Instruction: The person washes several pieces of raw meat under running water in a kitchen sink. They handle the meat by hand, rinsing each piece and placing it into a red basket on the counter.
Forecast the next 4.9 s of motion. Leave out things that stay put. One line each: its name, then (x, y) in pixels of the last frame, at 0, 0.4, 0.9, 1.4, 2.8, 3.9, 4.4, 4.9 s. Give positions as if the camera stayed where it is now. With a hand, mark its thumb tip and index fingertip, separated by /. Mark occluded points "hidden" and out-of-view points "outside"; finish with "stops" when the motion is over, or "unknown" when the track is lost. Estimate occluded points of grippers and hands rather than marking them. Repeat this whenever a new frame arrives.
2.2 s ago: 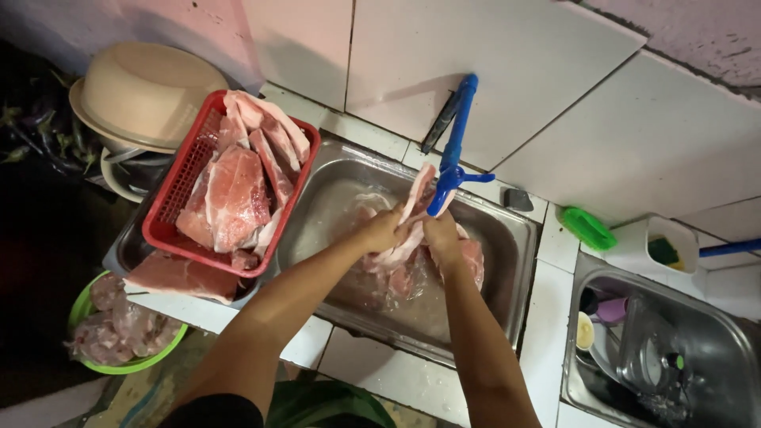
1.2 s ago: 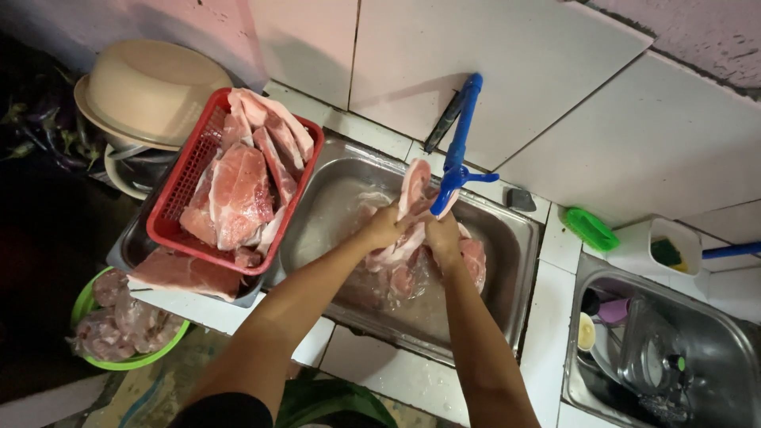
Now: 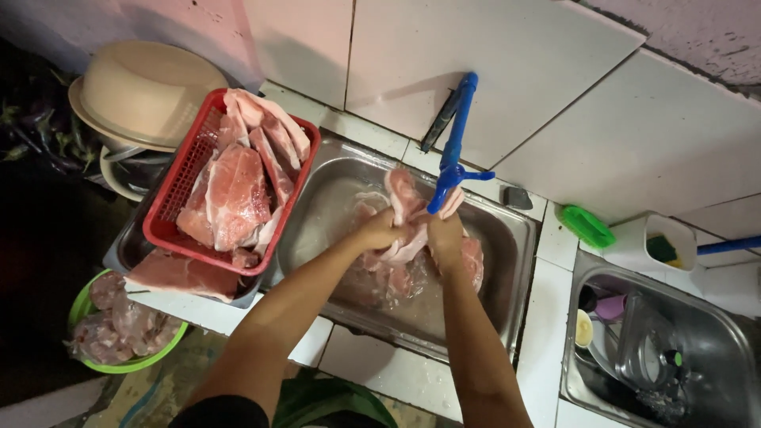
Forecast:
left hand: (408, 233)/(407, 220) (413, 215)/(411, 213) (409, 238)/(407, 209) (408, 222)/(406, 216) (405, 235)/(401, 211) (415, 220)/(404, 216) (409, 217)/(405, 200) (429, 223)/(396, 214)
right hand: (427, 211)/(434, 207) (416, 211)/(424, 194) (411, 205)/(418, 197) (418, 204)/(410, 210) (412, 210)/(413, 215) (427, 210)/(415, 208) (423, 210)/(413, 211) (403, 237)/(422, 214)

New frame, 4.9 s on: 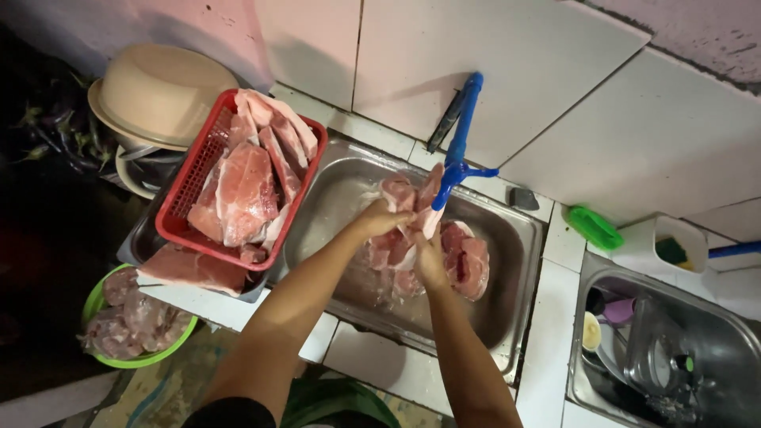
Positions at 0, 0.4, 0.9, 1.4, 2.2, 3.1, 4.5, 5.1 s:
left hand: (432, 220)/(401, 212) (425, 227)/(409, 222) (424, 223)/(403, 218) (430, 232)/(395, 219) (424, 230)/(397, 220) (424, 238)/(402, 225) (424, 238)/(393, 212) (415, 254)/(395, 218)
right hand: (407, 235)/(427, 213) (419, 237)/(430, 217) (410, 230)/(430, 213) (406, 239)/(420, 217) (412, 229)/(420, 211) (417, 227)/(422, 203) (414, 215)/(420, 213) (414, 220)/(420, 218)

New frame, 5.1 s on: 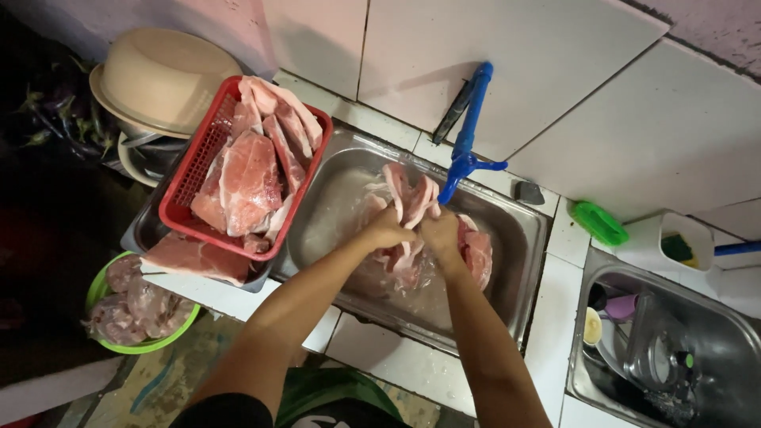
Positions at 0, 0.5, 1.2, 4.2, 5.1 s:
bunch of long fatty pork slices: (411, 206) (411, 215) (418, 182) (269, 133) (269, 133)
curved fat-edged pork slice: (402, 269) (402, 269) (402, 269) (411, 228) (401, 206)
left hand: (419, 246)/(400, 210) (404, 225)/(402, 214) (420, 193)/(410, 181) (360, 194)/(363, 180) (409, 202)/(403, 196)
right hand: (418, 212)/(424, 210) (420, 212)/(423, 204) (411, 211)/(420, 194) (367, 227)/(381, 230) (413, 230)/(426, 223)

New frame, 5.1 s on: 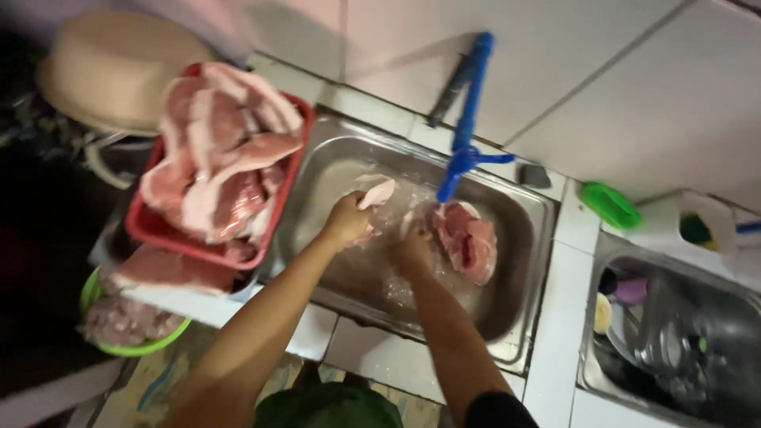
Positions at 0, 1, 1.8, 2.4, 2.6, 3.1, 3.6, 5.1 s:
curved fat-edged pork slice: (378, 214) (174, 228) (178, 219) (193, 226) stops
stack of red pork chops: (466, 241) (466, 241) (466, 241) (461, 242) (455, 253) (431, 218) (414, 218) (389, 225)
left hand: (385, 212)/(380, 203) (103, 186)/(135, 184) (192, 241)/(178, 228) (305, 253)/(306, 242) (381, 265)/(385, 256) (437, 202)/(422, 213) (402, 201)/(401, 218) (383, 230)/(384, 209)
right hand: (398, 231)/(413, 222) (215, 245)/(195, 212) (199, 266)/(217, 255) (449, 244)/(480, 226) (464, 239)/(479, 242) (406, 245)/(409, 234) (392, 229)/(410, 190) (400, 221)/(399, 216)

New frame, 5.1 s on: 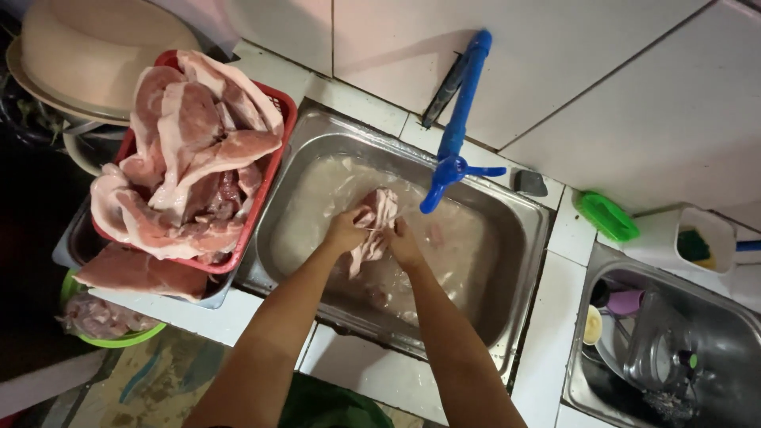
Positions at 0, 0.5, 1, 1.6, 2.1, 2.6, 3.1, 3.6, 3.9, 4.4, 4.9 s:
stack of red pork chops: (375, 226) (372, 228) (367, 224) (368, 230) (378, 235) (374, 240) (387, 239) (387, 238) (388, 236) (381, 242) (379, 245)
left hand: (367, 232)/(370, 209) (367, 234)/(370, 212) (360, 226)/(358, 211) (362, 230)/(365, 209) (360, 227)/(356, 212) (368, 244)/(371, 227) (397, 254)/(383, 208) (386, 254)/(389, 213) (385, 250)/(388, 213) (374, 255)/(378, 220) (392, 262)/(385, 215)
right hand: (386, 223)/(386, 217) (383, 223)/(382, 222) (407, 245)/(407, 255) (425, 257)/(429, 244) (295, 211)/(301, 191) (391, 228)/(384, 228) (389, 228)/(416, 204) (397, 238)/(407, 214) (391, 239)/(401, 219) (385, 234)/(394, 219) (403, 222)/(400, 224)

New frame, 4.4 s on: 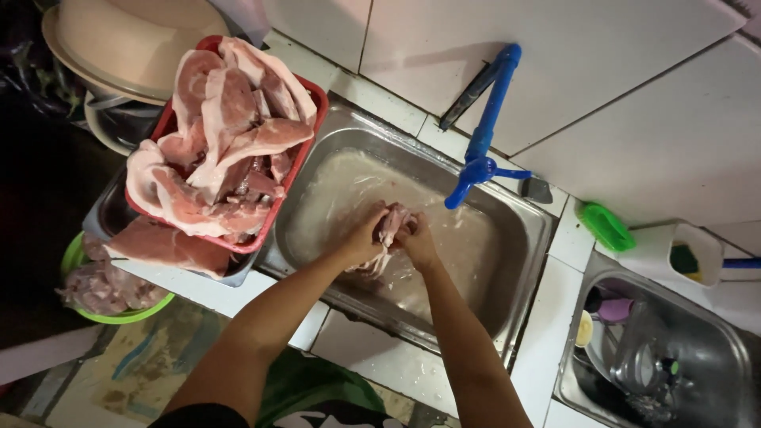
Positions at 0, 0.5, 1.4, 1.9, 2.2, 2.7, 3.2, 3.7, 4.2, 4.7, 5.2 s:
stack of red pork chops: (390, 234) (388, 236) (406, 200) (403, 211) (401, 242) (398, 266) (261, 92) (210, 100) (210, 112) stops
left hand: (382, 247)/(388, 212) (401, 254)/(396, 209) (399, 219)/(408, 186) (416, 231)/(410, 196) (392, 214)/(377, 203) (290, 154)/(276, 126) (195, 102)/(178, 90) (159, 93)/(156, 87) (194, 146)/(141, 95) (268, 196)/(255, 174) (394, 210)/(386, 211)
right hand: (394, 227)/(403, 213) (411, 217)/(408, 219) (399, 207)/(410, 198) (416, 225)/(422, 209) (420, 227)/(418, 217) (398, 261)/(405, 243) (267, 117)/(260, 98) (223, 165)/(201, 145) (374, 211)/(373, 206) (366, 206)/(368, 206) (396, 237)/(391, 229)

